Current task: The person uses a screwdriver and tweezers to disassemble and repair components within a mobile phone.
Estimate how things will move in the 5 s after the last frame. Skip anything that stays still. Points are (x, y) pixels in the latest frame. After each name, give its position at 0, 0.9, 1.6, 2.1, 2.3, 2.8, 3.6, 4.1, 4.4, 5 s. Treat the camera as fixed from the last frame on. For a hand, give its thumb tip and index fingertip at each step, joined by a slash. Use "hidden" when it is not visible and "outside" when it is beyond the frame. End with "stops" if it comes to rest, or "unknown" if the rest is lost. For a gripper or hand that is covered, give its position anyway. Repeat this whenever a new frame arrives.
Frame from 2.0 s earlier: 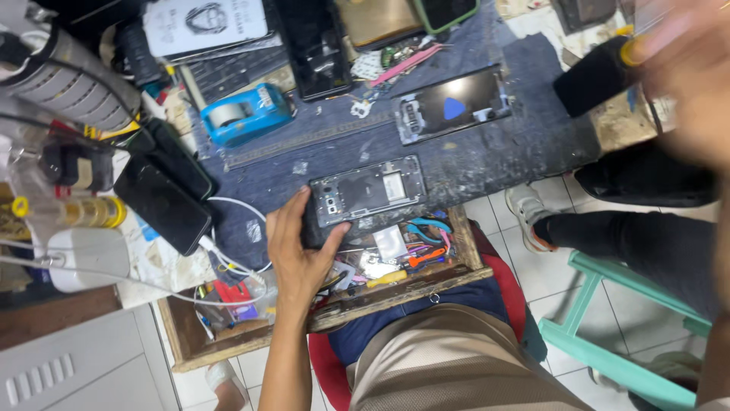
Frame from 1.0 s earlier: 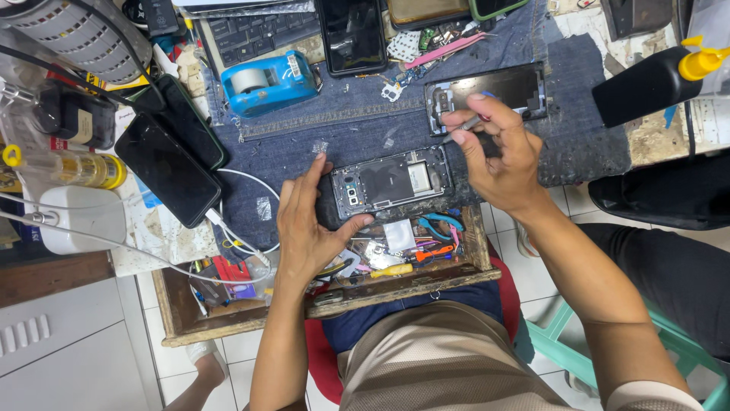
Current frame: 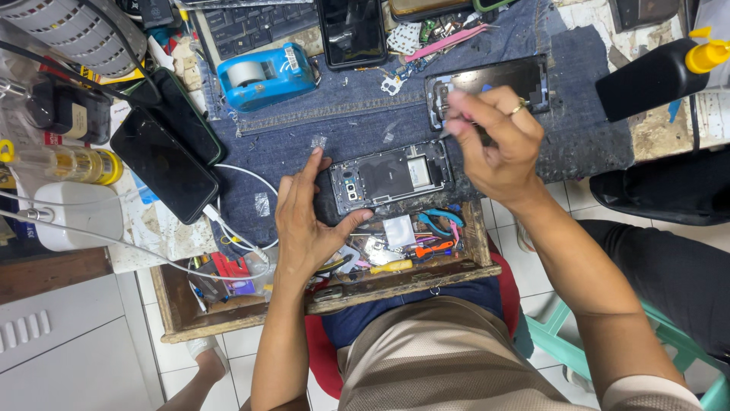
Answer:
slim silver screwdriver with red cap: (454, 128) hidden hidden hidden hidden hidden hidden (390, 80) stops
dark gray screwdriver with red cap: hidden hidden (591, 83) (591, 83) (591, 83) (591, 83) (591, 83) (591, 83) (609, 79) (505, 164)
right hand: (448, 112)/(450, 88) (459, 133)/(465, 114) (445, 138)/(458, 125) (435, 133)/(444, 127) (436, 147)/(431, 136) (437, 143)/(427, 136) (419, 89)/(417, 78) (555, 84)/(568, 82) (599, 106)/(612, 104) (471, 178)/(513, 138)

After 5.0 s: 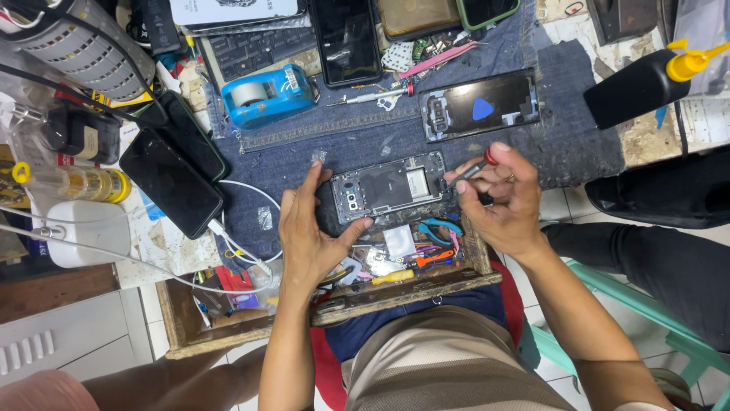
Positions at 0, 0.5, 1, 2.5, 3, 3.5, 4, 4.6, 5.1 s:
right hand: (461, 185)/(497, 145) (456, 185)/(477, 168) (462, 187)/(482, 166) (464, 175)/(489, 143) (458, 176)/(485, 146) (453, 177)/(481, 152) (457, 167)/(472, 145) (456, 167)/(473, 137) (463, 160)/(478, 131)

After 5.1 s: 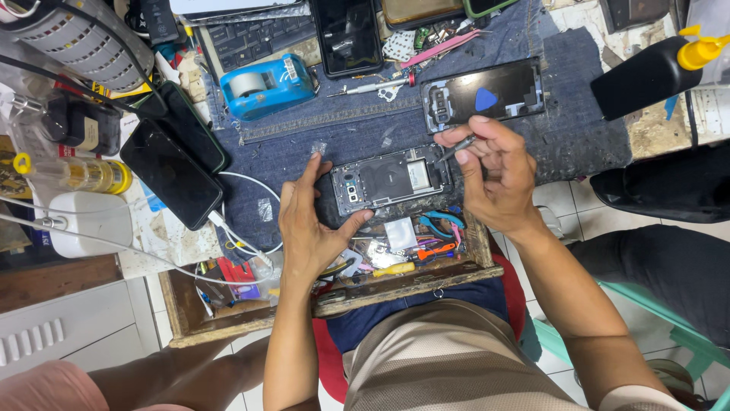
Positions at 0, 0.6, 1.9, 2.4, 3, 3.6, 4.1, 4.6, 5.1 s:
opened phone body: (390, 179) (390, 179) (389, 178) (390, 179) (398, 181) (400, 186) (400, 186) (391, 181) (340, 177)
phone back cover with blue pick: (482, 95) (482, 95) (482, 95) (482, 95) (482, 95) (494, 114) (500, 110) (494, 109) (502, 110)
dark gray screwdriver with red cap: (459, 146) (451, 149) (459, 132) outside (619, 56) (599, 60) (569, 73) (564, 79) (572, 78)
left hand: (371, 217)/(315, 152) (369, 219)/(314, 154) (368, 221)/(318, 154) (370, 222)/(320, 155) (379, 224)/(327, 152) (466, 149)/(478, 76) (467, 148)/(473, 65) (393, 225)/(391, 140) (453, 175)/(456, 92)
right hand: (462, 150)/(476, 120) (441, 148)/(457, 128) (457, 141)/(471, 105) (705, 69)/outside (644, 35)/(680, 8) (603, 49)/(627, 30) (563, 65)/(588, 55) (552, 75)/(568, 68) (560, 78)/(561, 75)

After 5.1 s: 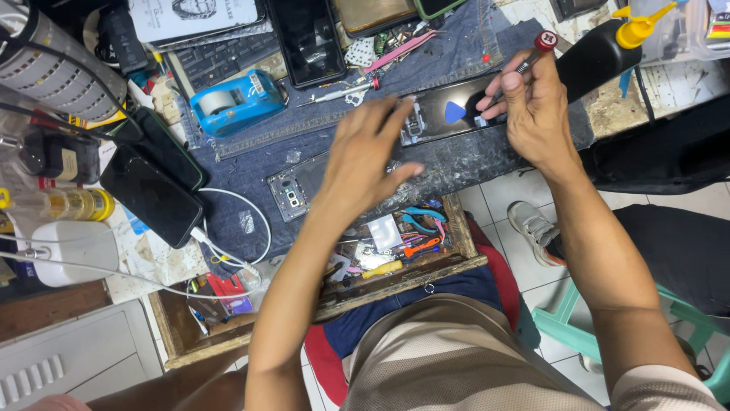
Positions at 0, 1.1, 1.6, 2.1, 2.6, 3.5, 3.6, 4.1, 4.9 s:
opened phone body: (310, 186) (336, 165) (311, 180) (311, 180) (311, 180) (318, 176) (318, 176) (320, 176) (325, 176)
phone back cover with blue pick: (454, 108) (426, 122) stops
dark gray screwdriver with red cap: (518, 72) hidden (439, 136) (412, 122) (403, 141) (394, 152) (394, 152) (383, 167) (467, 113)
gray-blue tweezers: hidden hidden hidden (319, 179) (317, 185) (345, 180) (345, 180) (347, 177) (332, 175)
left hand: (419, 174)/(408, 96) (350, 195)/(334, 167) (369, 203)/(349, 170) (329, 178)/(322, 168) (332, 178)/(323, 176) (358, 180)/(349, 172) (358, 177)/(348, 170) (358, 177)/(349, 169) (347, 174)/(339, 171)

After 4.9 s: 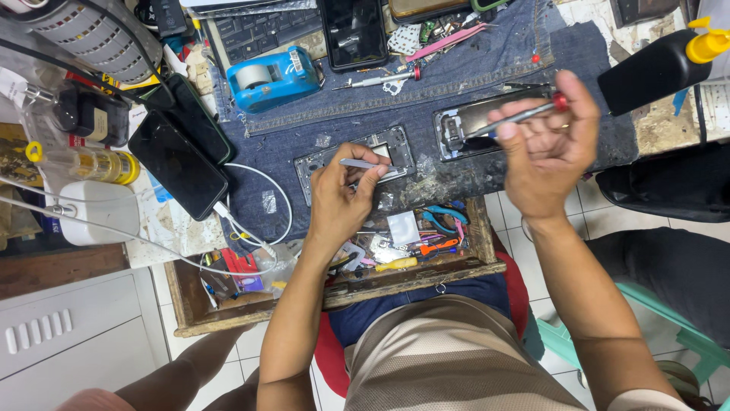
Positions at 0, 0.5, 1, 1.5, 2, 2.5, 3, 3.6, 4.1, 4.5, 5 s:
opened phone body: (355, 164) (355, 164) (355, 164) (375, 155) (363, 162) stops
dark gray screwdriver with red cap: (519, 118) (616, 112) (609, 115) (480, 125) (448, 132) (437, 140) (441, 128) (640, 98) (652, 100) (506, 106) (430, 101)
gray-blue tweezers: (367, 166) (446, 126) (512, 114) (370, 142) (382, 151) (385, 151) (367, 151) (479, 116) (489, 111) (346, 129) (365, 128)
left hand: (382, 166)/(375, 162) (466, 129)/(457, 123) (528, 118)/(521, 109) (388, 142)/(378, 138) (401, 153)/(390, 146) (403, 151)/(392, 145) (389, 150)/(380, 146) (496, 122)/(489, 112) (507, 117)/(501, 108) (366, 127)/(355, 123) (381, 128)/(371, 122)
right hand: (505, 123)/(560, 82) (602, 113)/(685, 83) (601, 114)/(679, 84) (470, 133)/(509, 85) (440, 139)/(466, 94) (423, 151)/(444, 112) (430, 136)/(445, 94) (624, 99)/(721, 72) (632, 102)/(729, 76) (490, 112)/(544, 65) (424, 108)/(446, 57)

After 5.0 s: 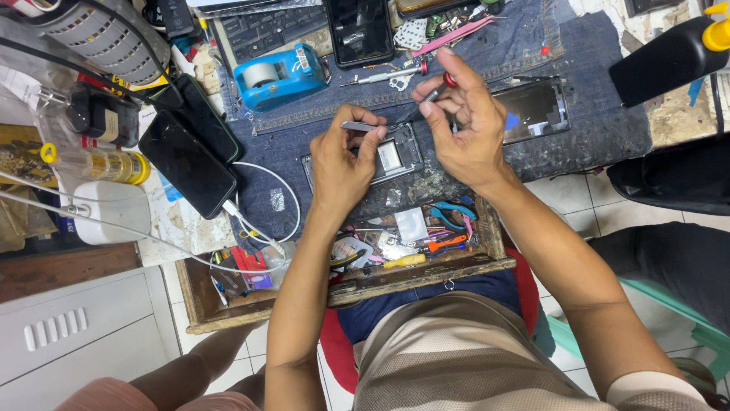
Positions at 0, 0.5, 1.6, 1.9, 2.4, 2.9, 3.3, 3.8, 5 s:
dark gray screwdriver with red cap: (430, 98) (426, 102) (545, 80) (610, 91) (658, 92) (522, 100) (417, 103) (410, 106) (421, 95)
gray-blue tweezers: (365, 127) (370, 125) (350, 131) (403, 112) (511, 85) (343, 132) (344, 144) (352, 140) (340, 142)
left hand: (382, 127)/(371, 121) (387, 125)/(377, 120) (371, 127)/(360, 126) (421, 114)/(412, 110) (526, 90)/(519, 83) (364, 128)/(352, 126) (362, 138)/(352, 136) (368, 135)/(359, 133) (361, 136)/(349, 135)
right hand: (423, 105)/(444, 53) (421, 109)/(435, 59) (528, 84)/(593, 40) (596, 96)/(681, 58) (643, 96)/outside (514, 106)/(571, 60) (409, 114)/(427, 61) (407, 115)/(417, 64) (415, 100)/(436, 52)

